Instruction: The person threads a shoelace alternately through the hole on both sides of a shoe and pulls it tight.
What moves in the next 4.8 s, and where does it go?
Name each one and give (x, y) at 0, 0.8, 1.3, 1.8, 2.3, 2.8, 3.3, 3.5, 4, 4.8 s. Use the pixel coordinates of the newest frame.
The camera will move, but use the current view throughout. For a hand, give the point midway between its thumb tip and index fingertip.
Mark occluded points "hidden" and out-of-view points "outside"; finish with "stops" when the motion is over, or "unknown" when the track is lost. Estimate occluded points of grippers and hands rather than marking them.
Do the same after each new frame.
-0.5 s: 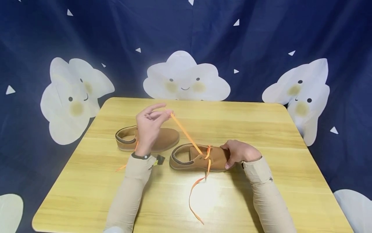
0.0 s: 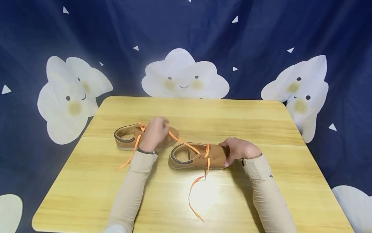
left hand: (166, 125) (197, 140) (201, 144) (205, 148) (207, 152) (207, 158) (206, 157) (206, 158) (207, 158) (186, 143)
right hand: (221, 160) (207, 146) (208, 145) (207, 145) (203, 144) (206, 146) (207, 145) (205, 142) (206, 146) (214, 151)

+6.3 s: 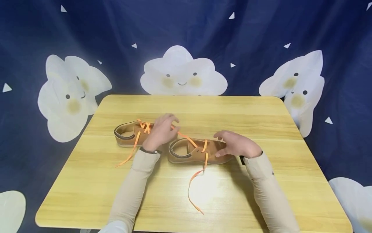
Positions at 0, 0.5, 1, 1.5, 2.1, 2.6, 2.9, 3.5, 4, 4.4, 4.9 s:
orange shoelace: (205, 151) (206, 153) (213, 154) (216, 142) (208, 144) stops
left hand: (178, 125) (196, 134) (209, 153) (217, 153) (214, 139) (212, 137) (202, 135) (197, 146) (199, 147) (204, 153) (204, 152)
right hand: (213, 148) (210, 174) (210, 152) (218, 119) (210, 130) (204, 136) (206, 129) (205, 130) (202, 136) (202, 138) (215, 152)

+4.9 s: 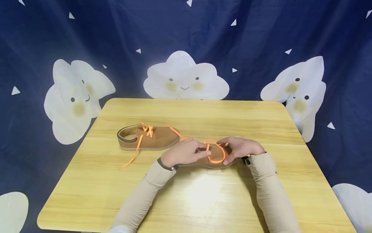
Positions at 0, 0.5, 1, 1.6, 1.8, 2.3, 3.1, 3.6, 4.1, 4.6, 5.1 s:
orange shoelace: (209, 151) (209, 153) (208, 150) (205, 150) (205, 150) (204, 151) (203, 151) (200, 154) (206, 150) stops
left hand: (205, 156) (201, 153) (198, 157) (193, 165) (191, 168) (185, 170) (191, 172) (194, 169) (194, 155) (194, 153) (195, 157)
right hand: (217, 156) (218, 160) (218, 159) (219, 159) (218, 160) (218, 160) (201, 142) (196, 161) (202, 136) (206, 128) (202, 142)

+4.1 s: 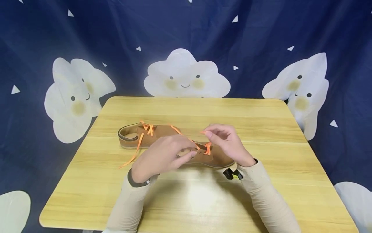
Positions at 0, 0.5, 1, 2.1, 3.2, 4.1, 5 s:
left hand: (195, 154) (195, 152) (196, 156) (196, 156) (191, 165) (180, 185) (186, 149)
right hand: (203, 135) (207, 127) (203, 141) (200, 151) (218, 156) stops

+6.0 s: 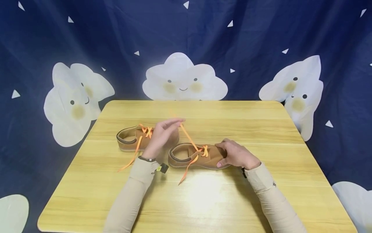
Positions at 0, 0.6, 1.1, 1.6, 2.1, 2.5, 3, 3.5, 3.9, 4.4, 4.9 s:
left hand: (181, 122) (193, 125) (194, 139) (197, 149) (197, 145) (196, 144) (197, 144) (197, 143) (199, 143) (196, 136) (183, 103)
right hand: (215, 157) (187, 137) (190, 130) (194, 123) (208, 122) (205, 149) (202, 150) (201, 152) (200, 153) (211, 161) (212, 161)

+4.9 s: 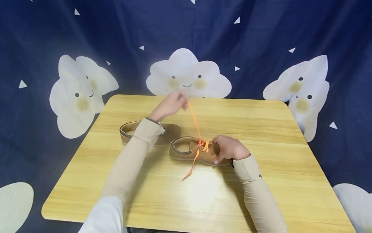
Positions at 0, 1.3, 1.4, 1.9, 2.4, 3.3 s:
left hand: (186, 100) (198, 133) (197, 134) (196, 158) (191, 156) (186, 160)

